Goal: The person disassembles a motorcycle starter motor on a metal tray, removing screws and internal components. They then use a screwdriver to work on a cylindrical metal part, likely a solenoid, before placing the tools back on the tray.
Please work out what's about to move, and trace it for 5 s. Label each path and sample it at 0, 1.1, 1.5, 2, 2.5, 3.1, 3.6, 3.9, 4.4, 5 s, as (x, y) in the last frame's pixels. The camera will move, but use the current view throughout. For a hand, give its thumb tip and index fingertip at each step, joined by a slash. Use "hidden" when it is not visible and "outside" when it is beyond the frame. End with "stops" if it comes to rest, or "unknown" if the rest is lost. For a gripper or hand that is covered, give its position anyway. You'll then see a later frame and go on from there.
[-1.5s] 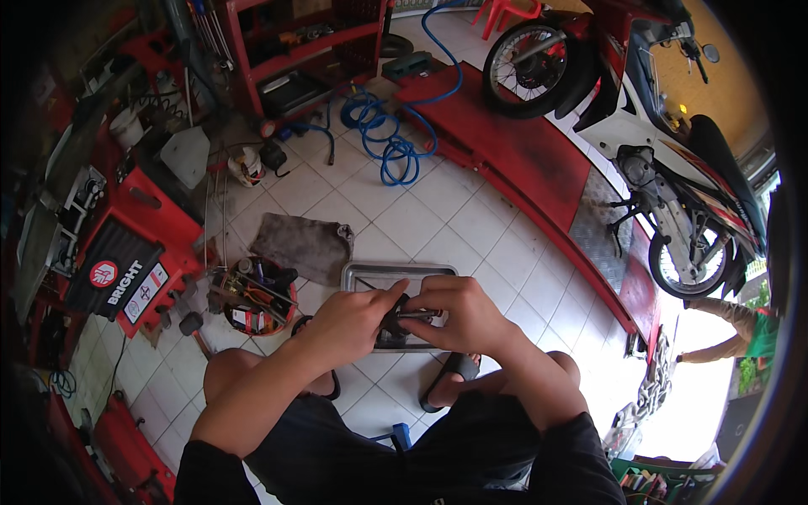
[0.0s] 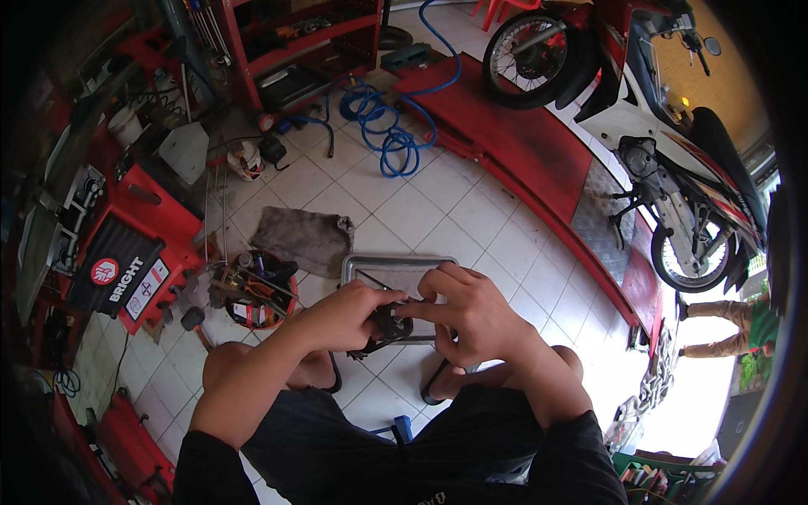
cylindrical metal motor assembly with threaded rod: (384, 326) (384, 331) (385, 331) (384, 326) (382, 328) (381, 324) (379, 325) (378, 328) (376, 316) (373, 304)
left hand: (373, 326)/(408, 296) (372, 334)/(399, 312) (371, 336)/(398, 314) (367, 332)/(392, 314) (368, 334)/(389, 321) (363, 329)/(390, 312) (356, 326)/(393, 304) (352, 328)/(391, 304) (350, 321)/(375, 289) (353, 317)/(365, 282)
right hand: (451, 334)/(416, 313) (437, 338)/(408, 330) (436, 334)/(405, 327) (439, 334)/(406, 328) (436, 330)/(403, 321) (434, 325)/(405, 315) (433, 327)/(402, 318) (434, 327)/(401, 318) (398, 291)/(413, 310) (393, 297)/(397, 297)

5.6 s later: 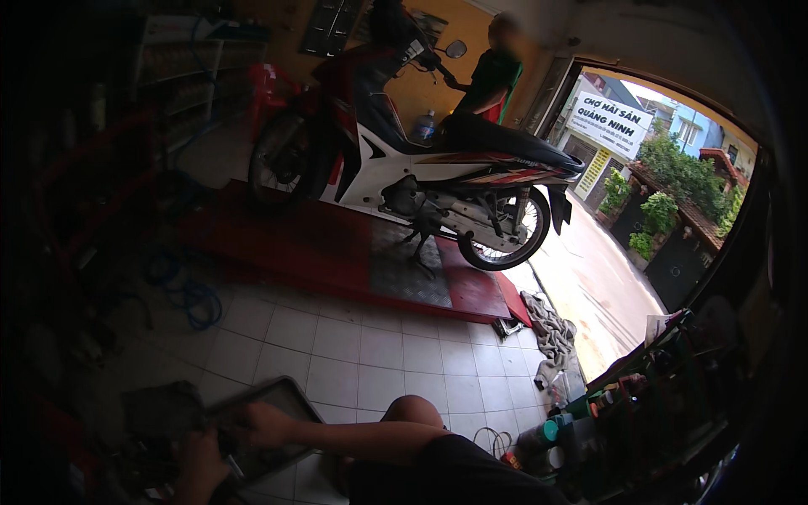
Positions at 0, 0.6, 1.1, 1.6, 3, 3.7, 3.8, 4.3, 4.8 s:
left hand: (222, 461)/(214, 432) (222, 460)/(216, 431) (222, 462)/(217, 430) (221, 460)/(216, 428) (219, 460)/(214, 426) (225, 456)/(217, 420) (224, 456)/(217, 419) stops
right hand: (230, 431)/(228, 423) (224, 427)/(227, 426) (231, 429)/(234, 429) (234, 429)/(233, 425) (243, 439)/(248, 434) (238, 430)/(242, 425) (239, 428)/(240, 421) (243, 427)/(235, 412) (246, 434)/(234, 417)

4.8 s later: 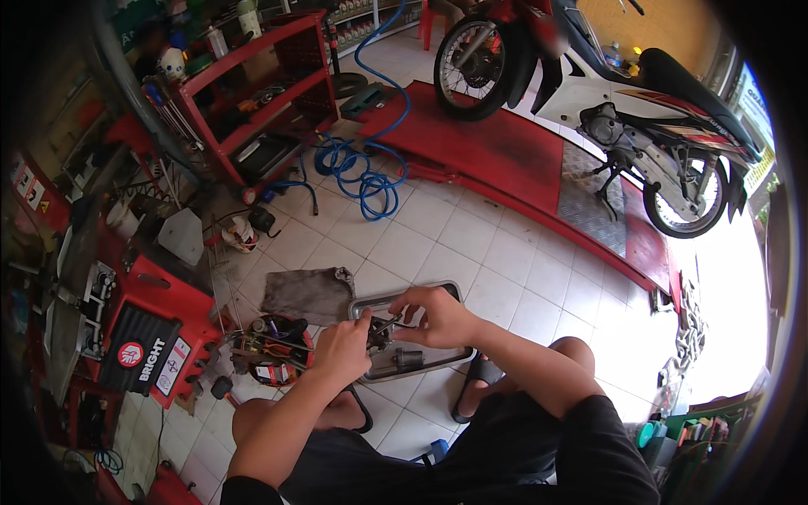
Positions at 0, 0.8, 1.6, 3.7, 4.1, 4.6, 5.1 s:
cylindrical metal motor assembly with threaded rod: (375, 333) (373, 331) (373, 331) (338, 304) (336, 295) (327, 291) (320, 285)
left hand: (359, 350)/(365, 310) (356, 346)/(361, 304) (355, 347)/(360, 305) (332, 291)/(333, 285) (322, 282)/(330, 268) (303, 280)/(313, 279) (294, 275)/(306, 273)
right hand: (402, 334)/(394, 314) (401, 327)/(396, 304) (396, 328)/(400, 315) (377, 345)/(364, 342) (366, 328)/(370, 339) (360, 327)/(369, 319) (358, 302)/(366, 304)

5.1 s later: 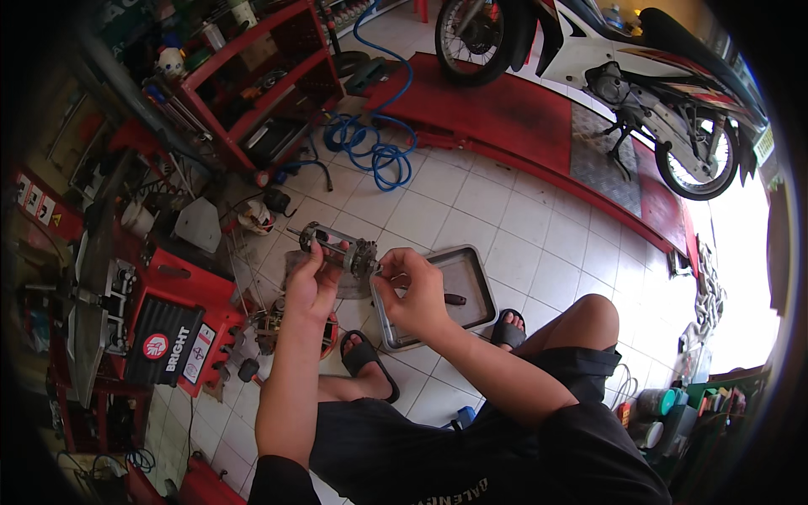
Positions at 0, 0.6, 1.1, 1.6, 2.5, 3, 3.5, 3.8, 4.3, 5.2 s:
cylindrical metal motor assembly with threaded rod: (338, 250) (332, 247) (329, 248) (327, 248) (332, 249) (333, 247) (333, 244) (335, 243) (321, 246) (326, 239)
left hand: (312, 244)/(324, 241) (310, 242)/(313, 240) (308, 245)/(305, 233) (307, 246)/(305, 233) (317, 245)/(311, 226) (318, 245)/(314, 225) (317, 242)/(311, 221) (316, 239)/(313, 222) (302, 242)/(301, 228) (302, 235)/(305, 227)
right hand: (377, 262)/(385, 264) (377, 270)/(372, 279) (388, 259)/(372, 276) (375, 268)/(370, 277) (373, 273)/(367, 277) (377, 274)/(370, 275) (380, 263)/(371, 266) (382, 272)/(370, 272) (373, 261)/(363, 265) (385, 252)/(374, 276)

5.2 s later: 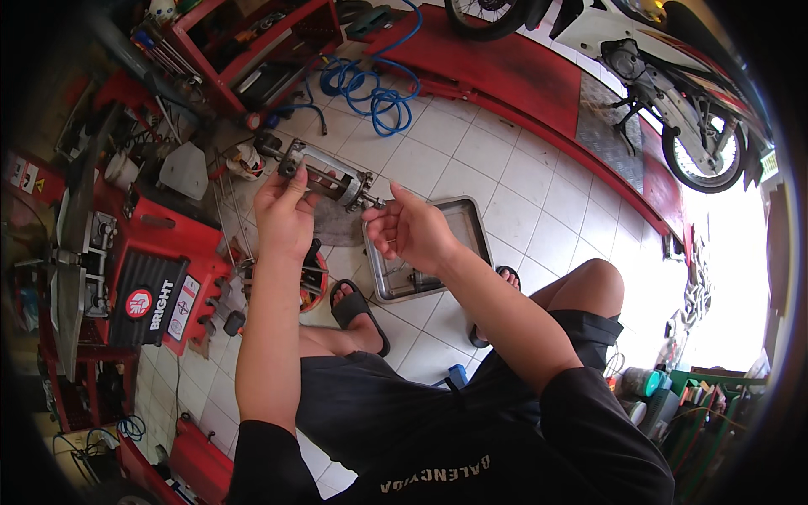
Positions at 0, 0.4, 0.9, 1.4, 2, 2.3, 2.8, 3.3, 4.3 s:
cylindrical metal motor assembly with threaded rod: (324, 174) (322, 175) (325, 175) (317, 176) (324, 177) (322, 177) (324, 176) (314, 176) (351, 163)
left hand: (298, 169)/(302, 161) (296, 173)/(298, 164) (301, 170)/(303, 161) (291, 173)/(294, 153) (294, 173)/(298, 155) (293, 172)/(294, 160) (294, 173)/(298, 156) (287, 173)/(290, 159) (331, 162)/(319, 135)
right hand: (389, 191)/(376, 216) (378, 190)/(374, 212) (383, 202)/(376, 217) (378, 193)/(364, 208) (381, 206)/(374, 215) (378, 205)/(371, 215) (390, 209)/(376, 218) (387, 184)/(373, 208) (411, 178)/(400, 205)

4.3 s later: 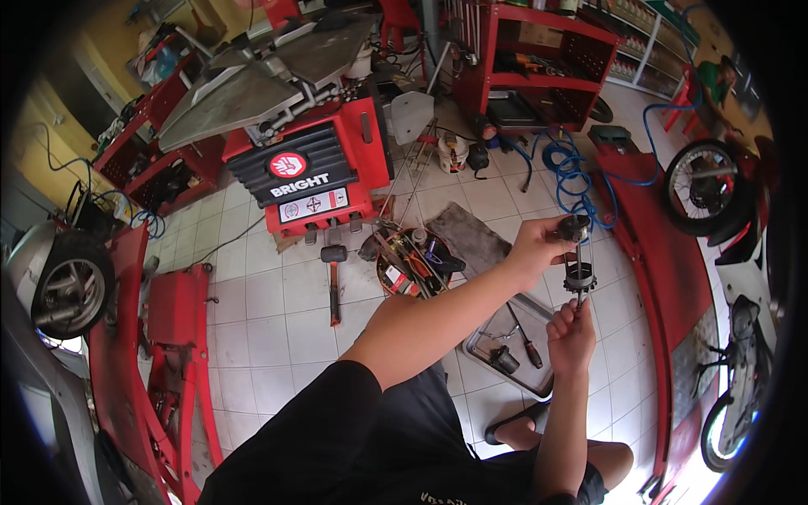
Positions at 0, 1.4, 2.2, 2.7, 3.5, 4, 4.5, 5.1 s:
cylindrical metal motor assembly with threaded rod: (577, 255) (571, 253) (568, 248) (552, 233) (551, 233) (559, 237) stops
left hand: (572, 245)/(578, 219) (562, 235)/(568, 224) (556, 227)/(560, 221) (541, 215)/(546, 206) (537, 214)/(543, 203) (543, 217)/(549, 204) (542, 223)/(549, 207) (548, 225)/(550, 217)
right hand: (595, 299)/(577, 309) (581, 315)/(567, 301) (585, 318)/(572, 309) (578, 298)/(556, 296) (564, 298)/(555, 294) (580, 308)/(566, 304) (570, 298)/(559, 294) (567, 307)/(571, 288)

